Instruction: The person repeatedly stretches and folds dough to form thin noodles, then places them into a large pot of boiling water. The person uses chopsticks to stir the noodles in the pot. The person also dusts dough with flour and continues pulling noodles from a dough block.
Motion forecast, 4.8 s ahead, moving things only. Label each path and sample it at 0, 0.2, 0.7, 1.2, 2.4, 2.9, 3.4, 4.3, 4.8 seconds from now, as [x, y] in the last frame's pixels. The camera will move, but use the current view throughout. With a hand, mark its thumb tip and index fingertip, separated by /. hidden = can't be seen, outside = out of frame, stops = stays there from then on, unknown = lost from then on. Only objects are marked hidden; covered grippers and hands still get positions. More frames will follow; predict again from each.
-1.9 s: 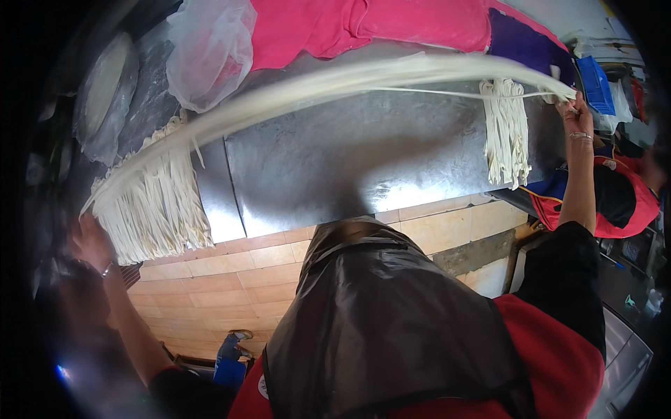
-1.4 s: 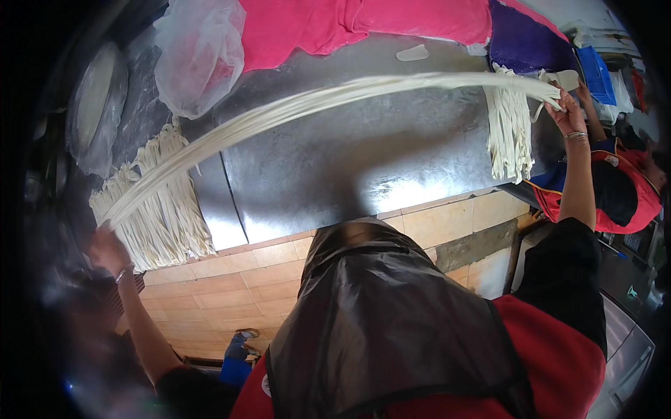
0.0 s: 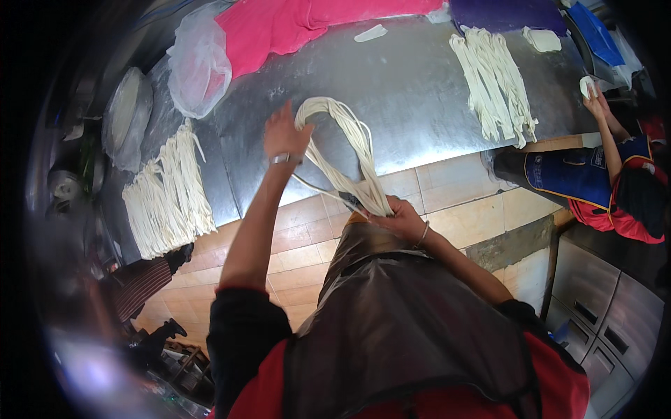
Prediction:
bundle of hand-pulled noodles: [341, 147] [352, 166] [318, 137] [344, 148] hidden [379, 221] hidden hidden [391, 251]
left hand: [303, 122]/[290, 106] [294, 108]/[291, 96] [261, 105]/[264, 101] [247, 185]/[248, 173] [159, 180]/[153, 173] [267, 260]/[268, 249] [178, 224]/[168, 211] [98, 227]/[91, 220] [282, 287]/[284, 287]
right hand: [370, 220]/[367, 211] [397, 235]/[394, 220] [389, 185]/[379, 188] [438, 137]/[439, 141] unknown

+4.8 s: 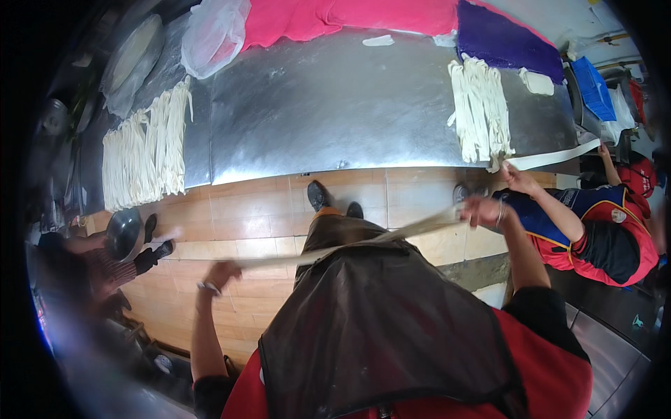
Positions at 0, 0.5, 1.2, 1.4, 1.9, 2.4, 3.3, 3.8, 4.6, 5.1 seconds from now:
bundle of hand-pulled noodles: [351, 247] [323, 130] [328, 131] [327, 155] [329, 149] hidden hidden [299, 227] [229, 75] [241, 51]
left hand: [235, 265]/[237, 266] [203, 169]/[204, 171] [188, 186]/[185, 179] [190, 199]/[187, 193] [183, 182]/[180, 175] [134, 191]/[132, 182] [47, 155]/[45, 147] [200, 265]/[201, 270] [121, 139]/[126, 137] [118, 104]/[123, 104]
right hand: [464, 213]/[459, 210] [446, 108]/[441, 109] [459, 114]/[459, 122] [454, 128]/[455, 134] [465, 114]/[466, 121] unknown

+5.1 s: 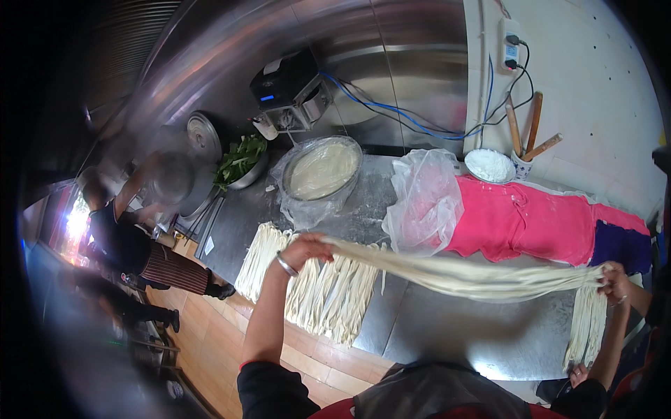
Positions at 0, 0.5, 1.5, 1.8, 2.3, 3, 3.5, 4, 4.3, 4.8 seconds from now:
bundle of hand-pulled noodles: [467, 279] [447, 346] [477, 300] [481, 300] [496, 305] [501, 307] [500, 306] [495, 305] stops
left hand: [327, 247]/[330, 248] [342, 301]/[343, 303] [361, 276]/[359, 275] [370, 263]/[369, 265] [443, 288]/[439, 274] [530, 323]/[534, 317] [538, 327]/[539, 317] [539, 327]/[543, 321] [543, 326]/[544, 320] [551, 313]/[548, 323]
right hand: [608, 271]/[604, 269] [567, 335]/[563, 340] [566, 308]/[563, 312] [560, 312]/[556, 313] [549, 315]/[548, 307] [546, 312]/[544, 304] [545, 315]/[542, 303] [546, 308]/[544, 309] [549, 310]/[548, 314] [550, 321]/[552, 324]

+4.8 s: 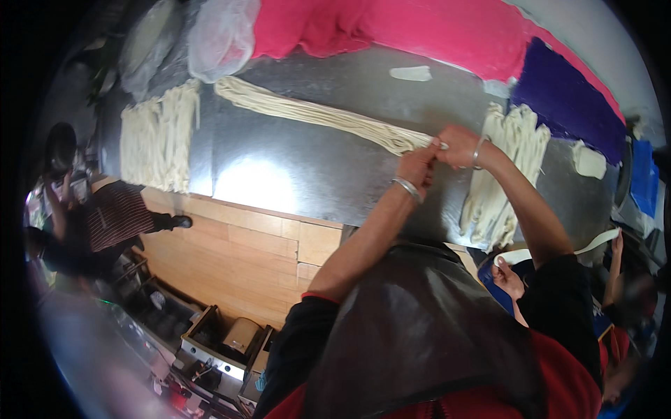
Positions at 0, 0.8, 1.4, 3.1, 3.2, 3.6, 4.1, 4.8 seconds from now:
bundle of hand-pulled noodles: [325, 116] [315, 112] [304, 111] hidden hidden [309, 276] [244, 286] [188, 292]
small torn lump of dough: hidden [436, 194] [473, 100] [473, 100] [473, 100] [473, 100] [473, 100] hidden
left hand: [435, 139]/[430, 155] [427, 147]/[429, 156] [245, 139]/[255, 109] [120, 162]/[116, 146] [200, 204]/[201, 190] [209, 232]/[208, 223] [178, 192]/[173, 179] [162, 316]/[158, 314]
right hand: [436, 153]/[443, 159] [435, 201]/[436, 203] [403, 149]/[405, 108] unknown

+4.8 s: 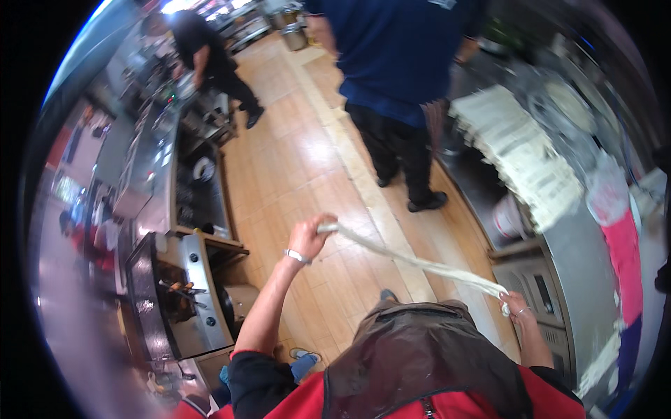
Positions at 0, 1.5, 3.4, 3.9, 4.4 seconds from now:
bundle of hand-pulled noodles: [414, 262] [263, 30] [296, 13] outside outside
left hand: [335, 230]/[333, 220] [264, 28]/[270, 29] [289, 13]/[288, 14] outside outside
right hand: [501, 295]/[501, 302] [269, 35]/[271, 36] [341, 51]/[341, 52] outside unknown

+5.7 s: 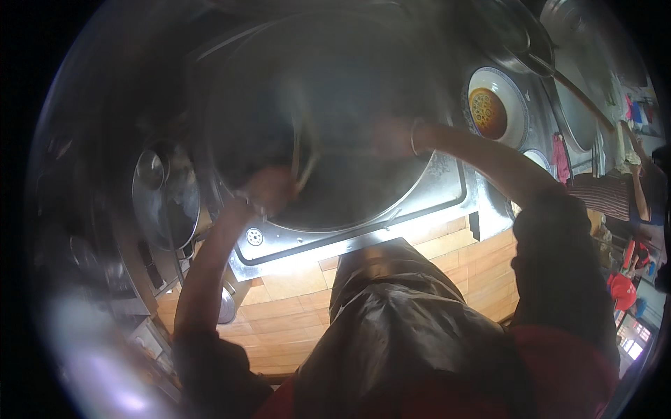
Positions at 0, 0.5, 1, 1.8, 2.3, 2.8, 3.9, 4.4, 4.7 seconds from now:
bundle of hand-pulled noodles: [301, 141] [314, 115] stops
long black chopsticks: hidden hidden [586, 155] [548, 178] outside [279, 235] [332, 119] [316, 213] [327, 143]
left hand: [286, 190]/[287, 187] [259, 80]/[267, 73] [327, 174]/[325, 166] [493, 231]/[490, 197] [345, 197]/[356, 201] [274, 301]/[278, 288] [320, 325]/[322, 321] stops
right hand: [375, 142]/[379, 140] [360, 71]/[362, 65] [566, 180]/[570, 176] [541, 245]/[542, 239] [443, 275]/[441, 268] [324, 177]/[324, 173] [367, 104]/[370, 103] [336, 196]/[331, 195] [363, 135]/[358, 130]

